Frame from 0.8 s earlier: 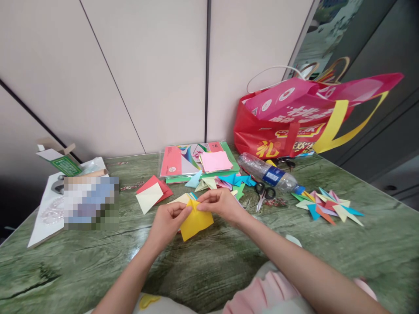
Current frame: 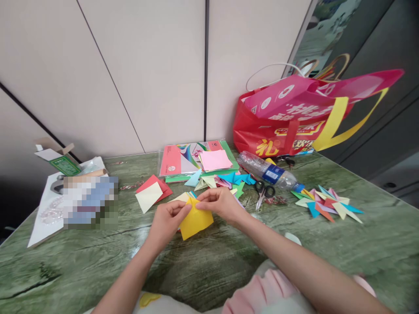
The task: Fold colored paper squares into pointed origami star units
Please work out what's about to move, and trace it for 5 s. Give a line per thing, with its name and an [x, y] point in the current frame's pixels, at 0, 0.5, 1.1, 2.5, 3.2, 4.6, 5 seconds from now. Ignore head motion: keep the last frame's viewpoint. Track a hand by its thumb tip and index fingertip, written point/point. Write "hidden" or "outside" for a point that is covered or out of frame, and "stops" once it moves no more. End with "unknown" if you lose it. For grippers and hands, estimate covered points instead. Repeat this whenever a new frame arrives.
yellow origami paper: [195, 220] [196, 221] [198, 225] [199, 234] [183, 210] [189, 191] [192, 188]
right hand: [195, 207]/[197, 202] [194, 209]/[196, 204] [194, 204]/[195, 208] [195, 212]/[197, 216] [203, 195]/[202, 197] [197, 204]/[195, 204] [196, 201]/[199, 201]

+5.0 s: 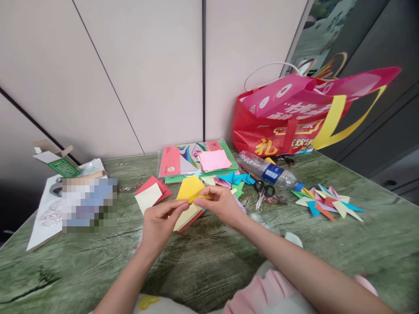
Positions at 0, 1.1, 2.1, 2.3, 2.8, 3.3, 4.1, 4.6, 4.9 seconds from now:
left hand: [188, 206]/[189, 203] [189, 203]/[190, 202] [187, 202]/[190, 203] [189, 203]/[189, 197] [189, 204]/[184, 187] [186, 204]/[186, 200] [186, 204]/[184, 200] [192, 207]/[186, 187] [190, 208]/[187, 190]
right hand: [195, 202]/[198, 202] [195, 201]/[200, 200] [196, 199]/[194, 196] [197, 198]/[195, 196] [197, 197]/[196, 193] [197, 198]/[196, 195] [195, 200]/[195, 194] [197, 199]/[197, 193] [195, 204]/[194, 197]

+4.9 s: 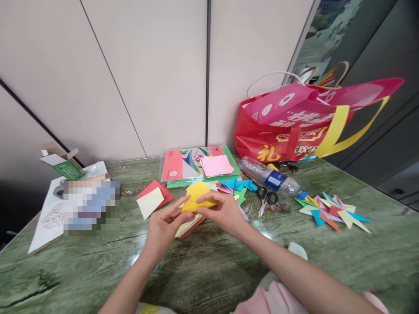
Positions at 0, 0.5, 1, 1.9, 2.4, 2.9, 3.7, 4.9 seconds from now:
yellow origami paper: [197, 196] [197, 196] [196, 195] [195, 193] [195, 194] [195, 194] [201, 199] [200, 207]
left hand: [193, 214]/[189, 196] [193, 213]/[192, 203] [191, 212]/[192, 205] [190, 210]/[190, 202] [191, 209]/[187, 198] [191, 210]/[189, 204] [197, 215]/[197, 209] [195, 215]/[190, 210]
right hand: [197, 210]/[197, 203] [197, 211]/[199, 197] [198, 209]/[202, 200] [198, 204]/[204, 206] [200, 204]/[211, 198] [199, 205]/[209, 195] [198, 214]/[201, 192] [203, 203]/[204, 185]

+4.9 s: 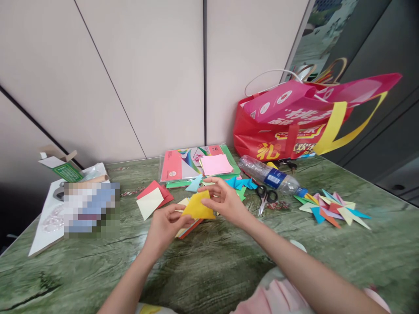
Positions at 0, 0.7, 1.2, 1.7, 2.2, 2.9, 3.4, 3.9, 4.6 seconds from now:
yellow origami paper: [199, 207] [205, 216] [197, 214] [194, 218] [193, 219] [195, 225] [195, 228] stops
left hand: [195, 215]/[190, 210] [202, 219]/[198, 213] [192, 209]/[196, 209] [191, 209]/[194, 210] [190, 208]/[193, 208] [192, 210]/[191, 216] [193, 211]/[190, 218] [194, 211]/[192, 220] [198, 214]/[192, 224]
right hand: [202, 202]/[203, 184] [200, 207]/[199, 205] [200, 207]/[194, 201] [200, 208]/[187, 198] [196, 210]/[184, 202] [192, 220]/[195, 219] [197, 225]/[191, 219] [194, 217]/[195, 221] [195, 220]/[194, 223]

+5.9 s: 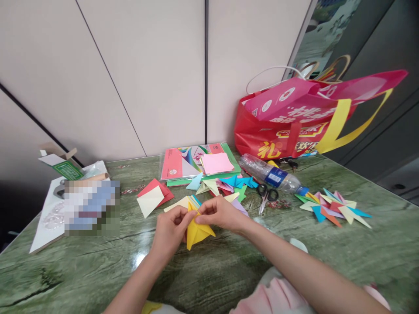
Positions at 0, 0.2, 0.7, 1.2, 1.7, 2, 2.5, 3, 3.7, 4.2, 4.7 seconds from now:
yellow origami paper: [198, 229] [198, 229] [199, 222] [198, 222] [199, 220] [199, 220] [200, 221] [200, 223] [198, 219] [199, 219] [201, 223]
left hand: [199, 214]/[193, 223] [198, 213]/[193, 223] [200, 214]/[197, 224] [198, 210]/[197, 222] [205, 219]/[201, 228] [205, 222]/[203, 230] [207, 223]/[204, 232] [207, 225]/[204, 234] [205, 220]/[202, 230] [205, 219]/[201, 229] [207, 224]/[203, 233]
right hand: [194, 222]/[196, 222] [194, 222]/[196, 222] [194, 215]/[200, 215] [195, 215]/[200, 215] [196, 215]/[200, 217] [198, 211]/[194, 203] [198, 210]/[195, 206] [197, 209]/[198, 209] [197, 204]/[194, 204] [195, 206]/[197, 207] [197, 208]/[190, 203]

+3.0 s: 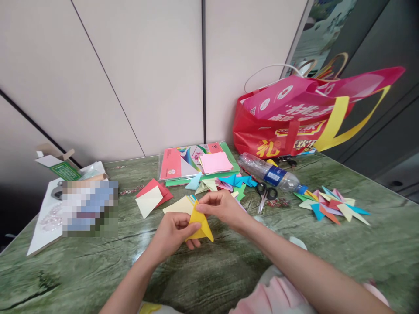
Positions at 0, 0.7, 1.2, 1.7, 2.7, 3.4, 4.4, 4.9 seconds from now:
yellow origami paper: [199, 223] [197, 219] [198, 219] [200, 223] [201, 227] [200, 227] [185, 220] [186, 214]
left hand: [206, 225]/[204, 234] [204, 221]/[201, 230] [203, 219]/[200, 229] [206, 224]/[202, 233] [205, 225]/[207, 234] [199, 216]/[197, 221] [177, 202]/[176, 205] [175, 202]/[175, 207]
right hand: [196, 209]/[197, 210] [196, 204]/[193, 205] [194, 206]/[196, 207] [196, 208]/[189, 203] [194, 210]/[193, 209] [193, 218]/[198, 206] [192, 214]/[200, 218] [201, 204]/[200, 206]

